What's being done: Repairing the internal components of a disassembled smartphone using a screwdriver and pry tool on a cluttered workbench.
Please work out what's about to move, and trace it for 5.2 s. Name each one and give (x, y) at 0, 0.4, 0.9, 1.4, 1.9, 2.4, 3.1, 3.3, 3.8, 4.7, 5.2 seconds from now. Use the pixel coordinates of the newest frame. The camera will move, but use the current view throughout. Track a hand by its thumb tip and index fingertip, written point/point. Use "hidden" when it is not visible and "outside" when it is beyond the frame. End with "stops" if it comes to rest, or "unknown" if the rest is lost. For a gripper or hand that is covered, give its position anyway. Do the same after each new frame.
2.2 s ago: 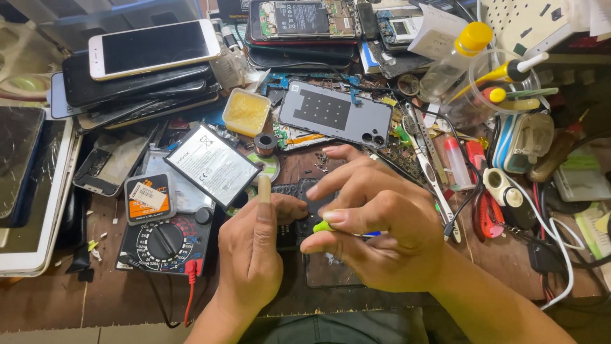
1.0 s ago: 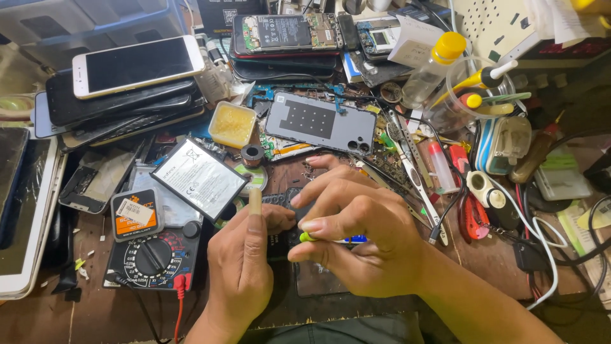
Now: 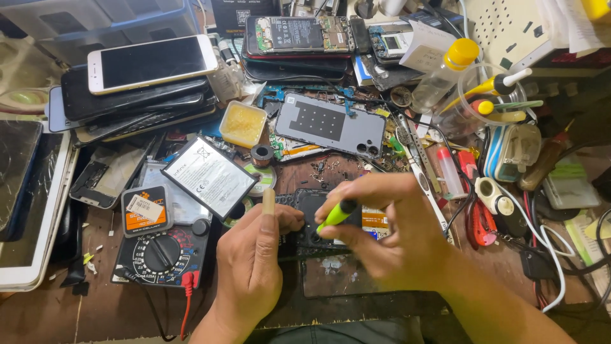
lime green screwdriver: (335, 216) (417, 146) (404, 152) (403, 152) (411, 150) (399, 160) (378, 175) (379, 175) (380, 186) stops
left hand: (264, 216)/(299, 224) (268, 217)/(299, 229) (269, 218)/(300, 228) (269, 218)/(300, 228) (291, 217)/(300, 223) (310, 219)/(301, 208) (314, 220)/(307, 223) stops
right hand: (325, 232)/(350, 195) (398, 152)/(440, 134) (385, 157)/(424, 139) (383, 158)/(420, 139) (391, 154)/(434, 138) (394, 160)/(427, 137) (373, 180)/(398, 151) (374, 180)/(400, 151) (369, 196)/(405, 162) (370, 198)/(406, 164) (370, 202)/(404, 169)

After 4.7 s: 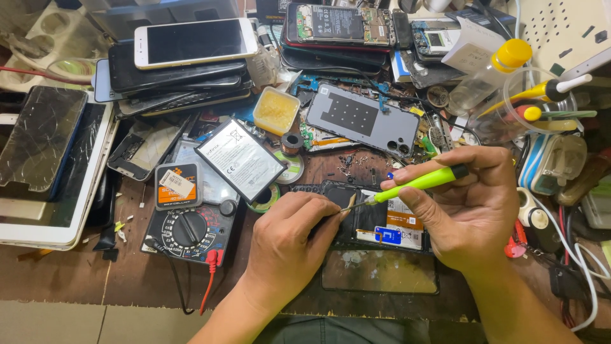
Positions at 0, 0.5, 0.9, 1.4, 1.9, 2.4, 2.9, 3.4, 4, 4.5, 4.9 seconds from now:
lime green screwdriver: (416, 184) (417, 187) (414, 189) (402, 201) (364, 211) (359, 213) (322, 224) (340, 213) stops
left hand: (337, 210)/(331, 216) (339, 210)/(334, 216) (358, 225)/(342, 203) (237, 251)/(296, 174) (221, 260)/(297, 174) (226, 260)/(300, 175) (227, 260)/(303, 177) (238, 258)/(309, 183) (260, 234)/(313, 185) (247, 253)/(312, 184) (243, 249)/(311, 180)
right hand: (404, 194)/(446, 163) (403, 198)/(443, 167) (400, 202)/(449, 165) (388, 218)/(451, 184) (353, 225)/(383, 195) (352, 227)/(376, 198) (310, 250)/(335, 226) (316, 239)/(350, 217) (319, 239)/(354, 216) (327, 228)/(349, 206) (344, 239)/(359, 208)

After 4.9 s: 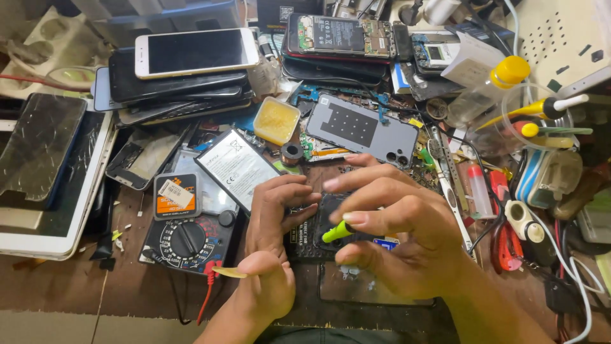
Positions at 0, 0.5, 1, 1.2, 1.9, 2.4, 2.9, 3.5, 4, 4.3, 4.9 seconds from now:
lime green screwdriver: (338, 231) (335, 238) (328, 240) (337, 239) (464, 153) (442, 163) (441, 160) (446, 155) (463, 155) (456, 165) (460, 165)
left hand: (243, 268)/(310, 192) (242, 268)/(310, 192) (264, 273)/(314, 192) (265, 271)/(316, 194) (270, 268)/(321, 196) (275, 266)/(325, 198) (270, 272)/(318, 197) (269, 274)/(317, 197) (270, 274)/(318, 197) (273, 274)/(318, 198) (305, 239)/(319, 197)
right hand: (343, 257)/(358, 227) (327, 259)/(359, 233) (320, 250)/(340, 233) (318, 254)/(353, 235) (439, 156)/(489, 144) (418, 173)/(460, 151) (418, 168)/(458, 148) (426, 158)/(464, 140) (441, 154)/(479, 138) (433, 164)/(465, 142) (436, 163)/(470, 142)

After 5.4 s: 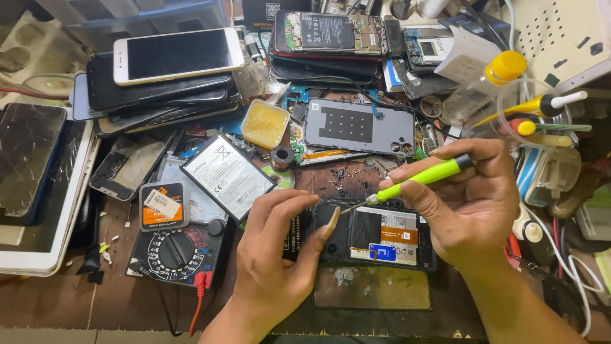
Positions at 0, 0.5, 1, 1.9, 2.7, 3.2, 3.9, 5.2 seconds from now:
lime green screwdriver: (418, 180) (414, 175) (403, 185) (404, 200) (402, 198) (398, 201) (383, 198) (359, 207)
left hand: (321, 225)/(312, 200) (330, 238)/(322, 204) (333, 228)/(322, 220) (329, 223)/(318, 226) (325, 223)/(319, 225) (321, 224)/(317, 228) (226, 275)/(289, 193) (199, 296)/(279, 190)
right hand: (406, 186)/(444, 157) (404, 177)/(439, 154) (395, 191)/(426, 162) (392, 210)/(435, 178) (386, 207)/(427, 176) (379, 208)/(422, 182) (368, 215)/(424, 173) (344, 222)/(390, 186)

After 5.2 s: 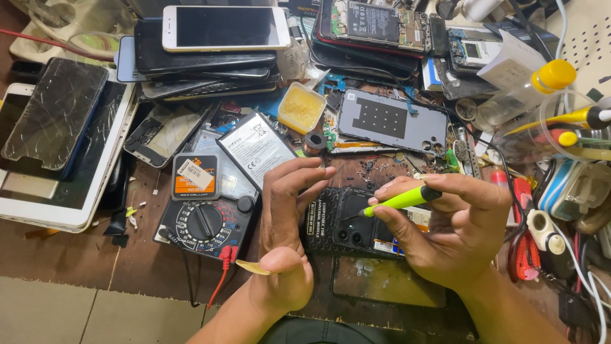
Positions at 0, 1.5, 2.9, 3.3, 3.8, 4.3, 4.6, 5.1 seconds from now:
lime green screwdriver: (401, 201) (441, 206) (439, 205) (436, 206) (435, 209) (435, 210) (433, 210) (415, 207)
left hand: (262, 266)/(325, 176) (364, 217)/(354, 213) (358, 214)/(351, 217) (357, 215)/(348, 222) (358, 215)/(349, 223) (361, 217)/(350, 222) (363, 218)/(354, 216) (298, 251)/(326, 190)
right hand: (381, 215)/(440, 182) (415, 217)/(502, 192) (415, 214)/(502, 188) (411, 218)/(495, 187) (407, 214)/(486, 183) (411, 216)/(484, 184) (410, 217)/(490, 192) (389, 214)/(447, 179)

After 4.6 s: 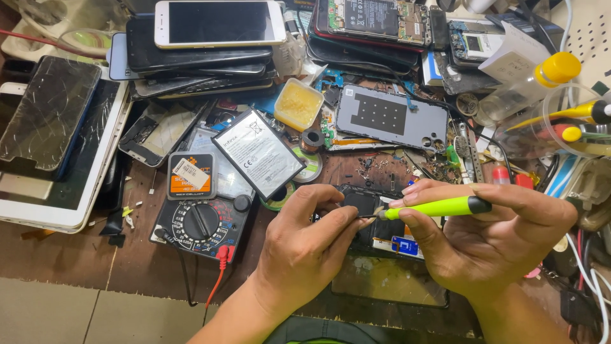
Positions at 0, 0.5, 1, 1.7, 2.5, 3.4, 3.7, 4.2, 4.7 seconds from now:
lime green screwdriver: (432, 208) (414, 205) (399, 210) (368, 212) (372, 217) (375, 211) (365, 222) (357, 210) (494, 172)
left hand: (361, 216)/(351, 214) (292, 253)/(323, 188) (291, 259)/(331, 193) (274, 271)/(328, 190) (312, 267)/(336, 193) (296, 270)/(346, 193) (294, 265)/(337, 183) (301, 269)/(340, 179) (379, 247)/(365, 215)
right hand: (409, 215)/(491, 190) (387, 212)/(447, 177) (379, 214)/(439, 199) (349, 233)/(387, 214) (349, 230)/(364, 228) (348, 227)/(393, 214) (342, 237)/(382, 227) (348, 221)/(370, 214) (450, 186)/(463, 166)

